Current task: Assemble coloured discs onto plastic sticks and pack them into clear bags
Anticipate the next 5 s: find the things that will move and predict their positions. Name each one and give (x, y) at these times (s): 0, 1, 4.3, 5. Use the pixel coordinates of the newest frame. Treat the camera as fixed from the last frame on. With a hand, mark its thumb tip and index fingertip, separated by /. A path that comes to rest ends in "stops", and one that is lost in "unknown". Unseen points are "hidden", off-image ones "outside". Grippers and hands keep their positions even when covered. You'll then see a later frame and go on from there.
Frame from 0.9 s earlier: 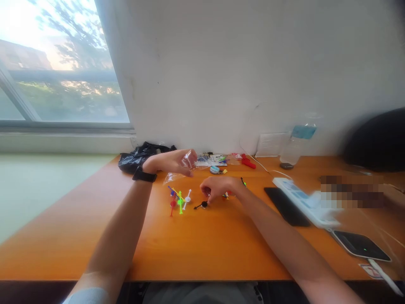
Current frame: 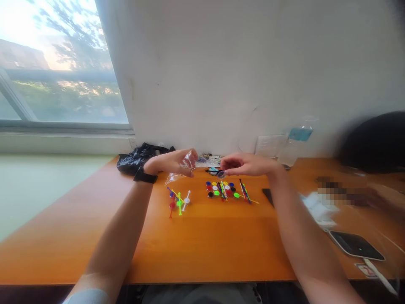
clear plastic bag: (182, 166) (197, 171) (206, 198) (210, 220)
black stick with disc: (220, 173) (221, 165) (205, 195) (202, 222)
left hand: (193, 176)/(197, 162) (202, 183)/(209, 169) unknown
right hand: (225, 176)/(226, 174) (227, 161)/(222, 161) (214, 183)/(213, 185) (199, 177)/(199, 183)

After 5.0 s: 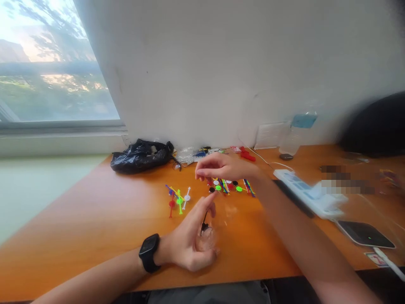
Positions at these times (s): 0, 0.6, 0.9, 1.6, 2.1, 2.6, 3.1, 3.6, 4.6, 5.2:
clear plastic bag: (214, 221) (218, 223) (206, 204) (199, 194) (198, 195) (196, 202) (194, 203) (196, 200) hidden (227, 234)
black stick with disc: (204, 226) (199, 225) (194, 208) (191, 203) (190, 202) (189, 205) (189, 205) (194, 199) hidden (207, 230)
white stick with disc: (187, 198) (186, 197) (199, 167) (210, 177) (206, 191) (196, 204) (196, 204) (195, 204) hidden (211, 237)
green stick with disc: (180, 200) (180, 200) (180, 200) (180, 200) (180, 200) (180, 200) (180, 200) (180, 200) (180, 200) (189, 191)
left hand: (218, 256)/(216, 196) (205, 249)/(218, 206) (200, 222)/(210, 191) (204, 211)/(200, 180) (199, 209)/(198, 178) (201, 209)/(201, 183) (200, 209)/(204, 187) (210, 210)/(207, 186) unknown
right hand: (199, 175)/(199, 182) (193, 193)/(189, 194) (198, 167)/(197, 166) (212, 163)/(209, 161) (212, 176)/(207, 177) (213, 195)/(202, 198) (200, 200)/(197, 205) (199, 192)/(196, 197) (171, 213)/(164, 197) (189, 195)/(184, 193)

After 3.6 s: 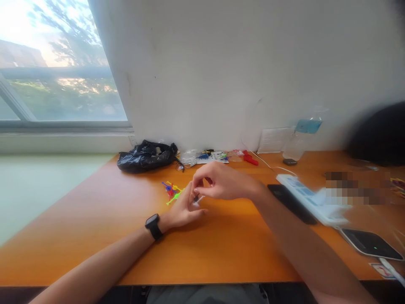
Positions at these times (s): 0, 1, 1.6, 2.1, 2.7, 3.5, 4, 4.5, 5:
clear plastic bag: (197, 199) hidden (227, 234) (229, 246) (218, 215) (209, 197) (207, 201) (204, 201) (206, 195)
black stick with disc: (196, 198) hidden (207, 230) (209, 237) hidden hidden hidden hidden (209, 197)
white stick with disc: (197, 203) hidden (211, 236) (213, 245) (206, 222) (201, 209) (202, 211) (201, 207) (211, 201)
blue stick with disc: (168, 187) (168, 187) (168, 187) (168, 187) (186, 161) (212, 174) (204, 195) stops
green stick with disc: (175, 197) (175, 197) (192, 190) stops
right hand: (201, 191)/(198, 196) (173, 212)/(166, 196) (191, 195)/(186, 194) (180, 201)/(174, 193) (197, 158)/(194, 157) (225, 165)/(223, 164) (211, 186)/(210, 192) (203, 193)/(208, 200) (213, 174)/(214, 184)

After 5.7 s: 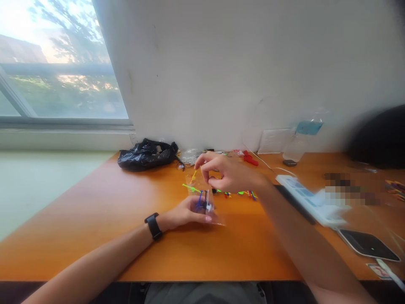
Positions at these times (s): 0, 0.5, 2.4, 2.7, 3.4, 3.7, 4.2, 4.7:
clear plastic bag: (205, 201) (206, 202) (212, 217) (213, 216) (210, 211) stops
white stick with disc: (209, 207) (212, 206) (214, 224) (215, 224) (214, 221) (214, 220) (215, 219) (213, 216)
blue stick with disc: (199, 204) (202, 204) (204, 216) (204, 216) (204, 214) (204, 212) (203, 211) (201, 209)
green stick with disc: (192, 189) (192, 189) hidden (194, 192) (215, 157) (214, 171) (213, 212) (211, 208)
left hand: (212, 219)/(214, 210) (214, 212)/(215, 212) (216, 239)/(218, 227) (216, 239)/(217, 228) (215, 235)/(217, 222) (217, 233)/(216, 222) (217, 232)/(215, 223) (217, 224)/(214, 217)
right hand: (208, 183)/(211, 189) (208, 190)/(220, 190) unknown

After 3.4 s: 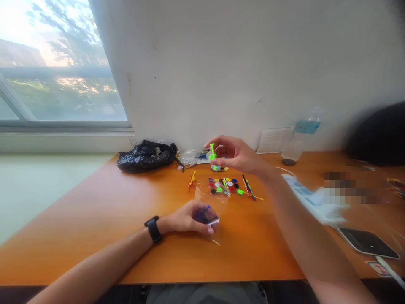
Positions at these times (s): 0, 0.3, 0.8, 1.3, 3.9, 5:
clear plastic bag: (209, 211) (209, 210) (209, 210) (207, 209) (211, 215) (205, 200)
white stick with disc: (213, 221) (213, 220) (214, 219) (212, 216) (214, 226) (212, 207)
blue stick with disc: (203, 215) (203, 213) (202, 211) (200, 209) (200, 218) (196, 207)
green stick with disc: (213, 157) (212, 171) (212, 212) (210, 209) (207, 213) (202, 200)
red stick with disc: (190, 182) (190, 182) (190, 182) (190, 182) (176, 195) (214, 180)
left hand: (215, 235)/(216, 223) (216, 233)/(216, 223) (217, 233)/(214, 224) (217, 225)/(214, 218) (215, 239)/(217, 227) (215, 216)/(210, 212)
right hand: (212, 163)/(210, 152) (211, 179)/(217, 173) (215, 180)/(212, 184) (215, 197)/(219, 196) (189, 197)/(184, 200) (220, 171)/(212, 175)

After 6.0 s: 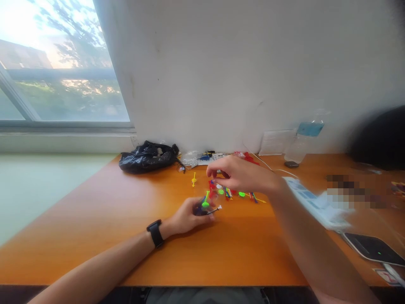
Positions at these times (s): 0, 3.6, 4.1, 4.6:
clear plastic bag: (207, 203) hidden (215, 213) (214, 213)
white stick with disc: (214, 209) hidden (223, 223) (223, 223)
blue stick with disc: (198, 209) hidden (204, 219) (204, 218)
green stick with disc: (205, 204) hidden (211, 214) (211, 213)
red stick with disc: (213, 189) hidden (219, 217) (219, 216)
yellow stick with disc: (194, 180) (192, 197) stops
right hand: (219, 180)/(216, 182) (190, 203)/(194, 199) stops

